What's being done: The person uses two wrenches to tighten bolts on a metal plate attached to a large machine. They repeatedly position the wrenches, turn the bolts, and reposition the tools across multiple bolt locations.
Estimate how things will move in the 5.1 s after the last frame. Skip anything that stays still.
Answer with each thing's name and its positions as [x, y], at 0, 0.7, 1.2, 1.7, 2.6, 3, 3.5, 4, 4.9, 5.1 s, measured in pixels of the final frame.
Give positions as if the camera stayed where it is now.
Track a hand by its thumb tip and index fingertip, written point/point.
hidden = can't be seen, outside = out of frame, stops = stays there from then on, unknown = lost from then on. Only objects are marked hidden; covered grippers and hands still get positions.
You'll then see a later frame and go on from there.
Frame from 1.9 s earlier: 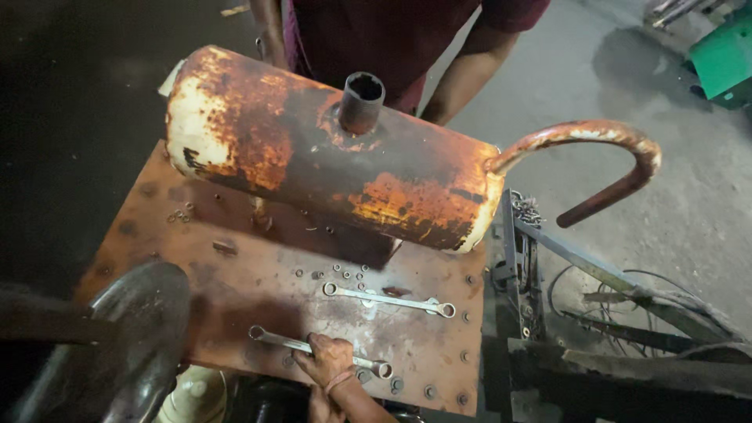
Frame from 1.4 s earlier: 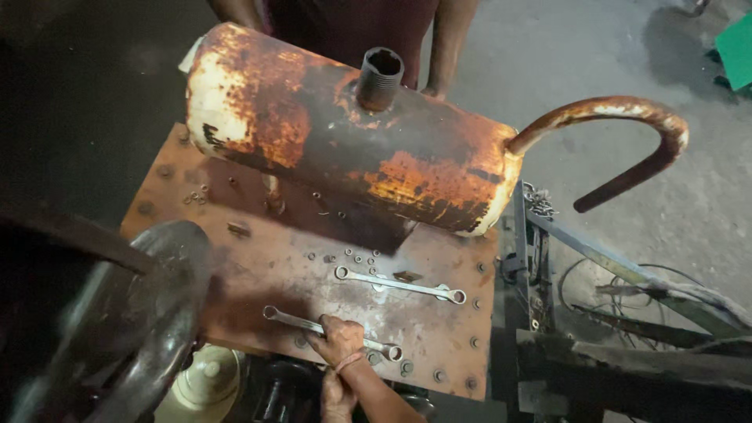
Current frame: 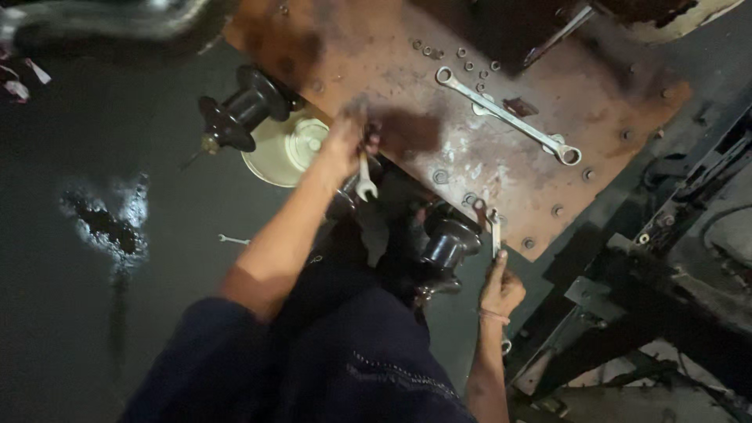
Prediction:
long offset ring wrench: [501, 282] [428, 238] [420, 235] [422, 222] [439, 247] [481, 241] [488, 229] [468, 169] [472, 152] [444, 192]
double open-ended wrench: [364, 165] [411, 194] [415, 188] [419, 184] [419, 204] [422, 190] [430, 173] [425, 175] [415, 180] [417, 179]
small steel hex nut: [470, 199] [470, 199] [470, 199] [470, 199] [470, 199] [470, 199] [470, 199] [415, 123] [390, 145] [393, 144]
left hand: [364, 104]/[367, 109] [412, 172]/[416, 172] [414, 165]/[423, 164] [415, 159]/[421, 152] [419, 185]/[427, 188] [419, 176]/[420, 171] [405, 146]/[408, 130] [396, 118]/[414, 117] [386, 137]/[401, 137] [390, 134]/[401, 139]
right hand: [502, 255]/[491, 281] [418, 220]/[430, 231] [411, 208]/[418, 221] [419, 187]/[424, 196] [421, 225]/[434, 238] [453, 235]/[472, 241] [475, 221]/[488, 231] [447, 151]/[463, 160] [431, 154]/[451, 144] [427, 163]/[443, 172]

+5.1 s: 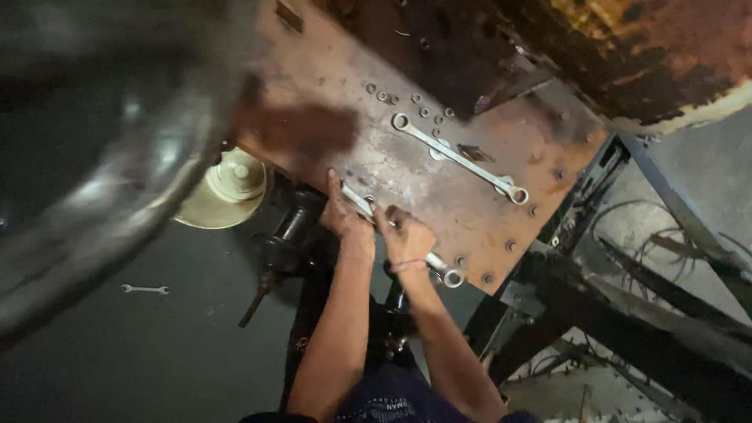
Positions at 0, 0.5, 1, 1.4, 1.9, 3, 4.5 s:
long offset ring wrench: [396, 231] [416, 191] [418, 163] [418, 155] [441, 158] [425, 172] [429, 172]
double open-ended wrench: [365, 218] [368, 215] [368, 212] [368, 207] [374, 199] [401, 203] [414, 160]
small steel hex nut: [337, 182] [335, 178] [334, 173] [337, 168] [345, 159] hidden [376, 155]
left hand: [333, 173]/[345, 176] [330, 169]/[343, 171] [328, 171]/[341, 168] [330, 170]/[344, 164] [338, 160]/[352, 160] [385, 190]/[388, 185] [367, 163]/[376, 154]
right hand: [378, 204]/[393, 211] [374, 182]/[385, 172] [388, 183]/[382, 168] [398, 165]/[413, 155] [419, 142]/[445, 146] [428, 182]/[444, 174] [400, 161]/[419, 164]

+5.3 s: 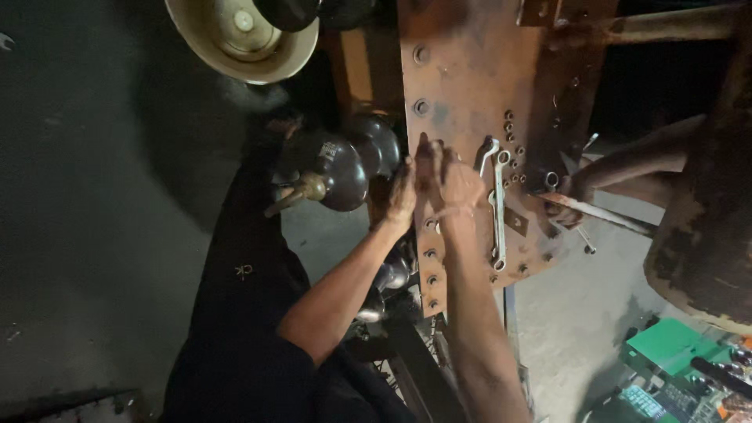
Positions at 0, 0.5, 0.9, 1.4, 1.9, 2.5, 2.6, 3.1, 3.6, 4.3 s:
left hand: [395, 163]/[395, 152] [413, 158]/[417, 151] [409, 161]/[419, 150] [414, 157]/[418, 149] [414, 150]/[416, 141] [411, 150]/[423, 141] [415, 151]/[423, 139] [413, 151]/[419, 142] [418, 152]/[428, 143] [412, 153]/[422, 144]
right hand: [441, 162]/[449, 168] [436, 157]/[441, 129] [430, 155]/[444, 141] [425, 148]/[440, 132] [441, 146]/[444, 133] [427, 152]/[445, 123] [429, 157]/[441, 146] [439, 155]/[444, 145] [437, 154]/[442, 134] [432, 149]/[440, 146]

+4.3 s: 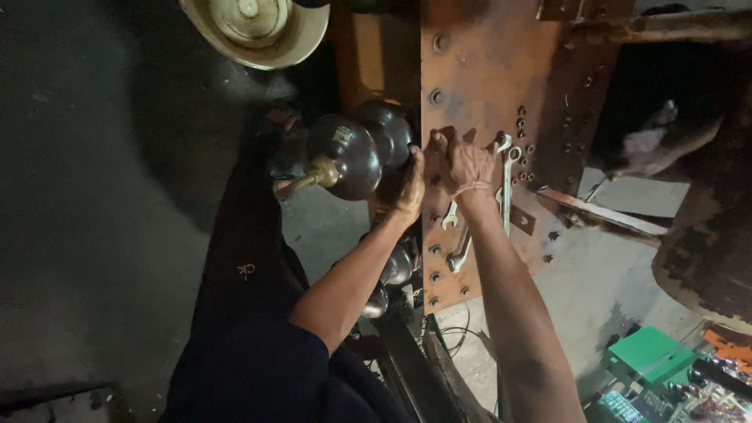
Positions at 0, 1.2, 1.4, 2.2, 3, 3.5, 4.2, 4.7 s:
left hand: [418, 147]/[427, 138] [421, 143]/[422, 135] [416, 147]/[431, 137] [427, 139]/[432, 130] [416, 143]/[417, 135] [395, 130]/[393, 125] [387, 125]/[386, 122] [387, 127]/[387, 123]
right hand: [439, 143]/[447, 141] [447, 154]/[450, 121] [440, 147]/[450, 141] [436, 144]/[447, 139] [409, 131]/[431, 128] [434, 129]/[445, 139] [428, 135]/[445, 129] [421, 133]/[424, 136]

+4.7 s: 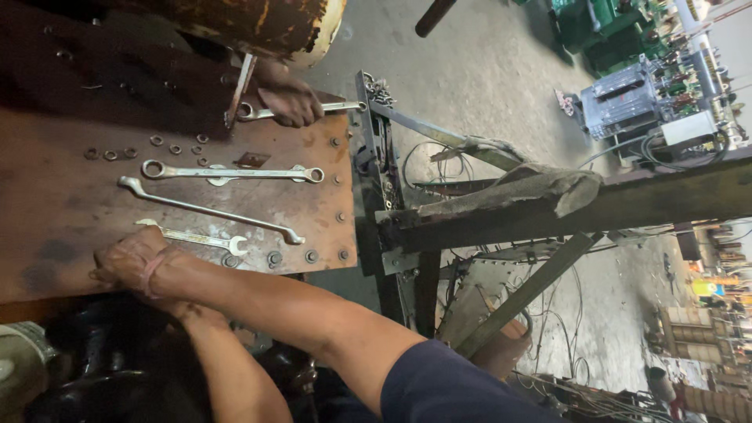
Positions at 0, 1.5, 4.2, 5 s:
left hand: [124, 274]/[135, 260] [126, 271]/[137, 253] [194, 372]/[185, 356] outside
right hand: [93, 276]/[101, 270] [102, 282]/[101, 253] [262, 296]/[276, 283] [296, 278]/[329, 249]

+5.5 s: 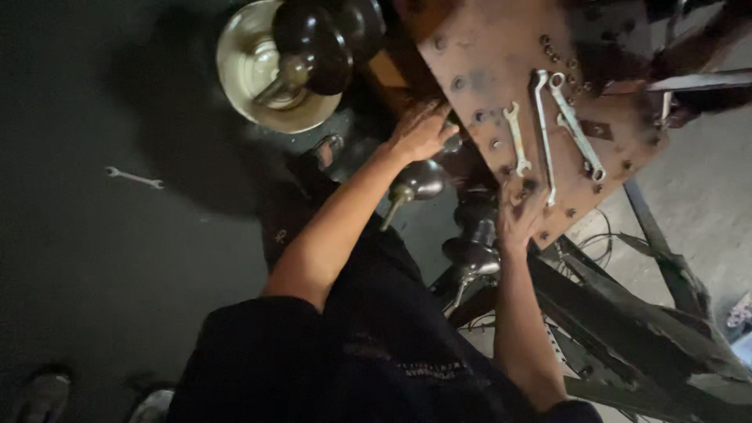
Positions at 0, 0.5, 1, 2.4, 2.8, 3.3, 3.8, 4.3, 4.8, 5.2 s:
long offset ring wrench: [545, 139] [545, 139] [540, 143] [483, 157] [530, 114] [527, 123] [506, 144] [467, 163] [524, 110] [471, 164]
double open-ended wrench: [517, 140] [522, 140] [392, 104] hidden hidden hidden hidden [416, 119] stops
left hand: [452, 128]/[448, 107] [475, 135]/[472, 128] [410, 94]/[409, 95] [462, 96]/[442, 88] [462, 93]/[445, 83] [459, 90]/[442, 77] [462, 94]/[450, 86] [441, 106]/[448, 98] [440, 99]/[447, 101] [437, 104]/[442, 101]
right hand: [505, 187]/[532, 179] [504, 157]/[522, 148] [510, 141]/[531, 147] [472, 152]/[474, 159] [509, 123]/[525, 131] [508, 116]/[521, 126] [495, 136]/[505, 147] [470, 149]/[463, 175] [514, 112]/[526, 109] [470, 156]/[460, 172]

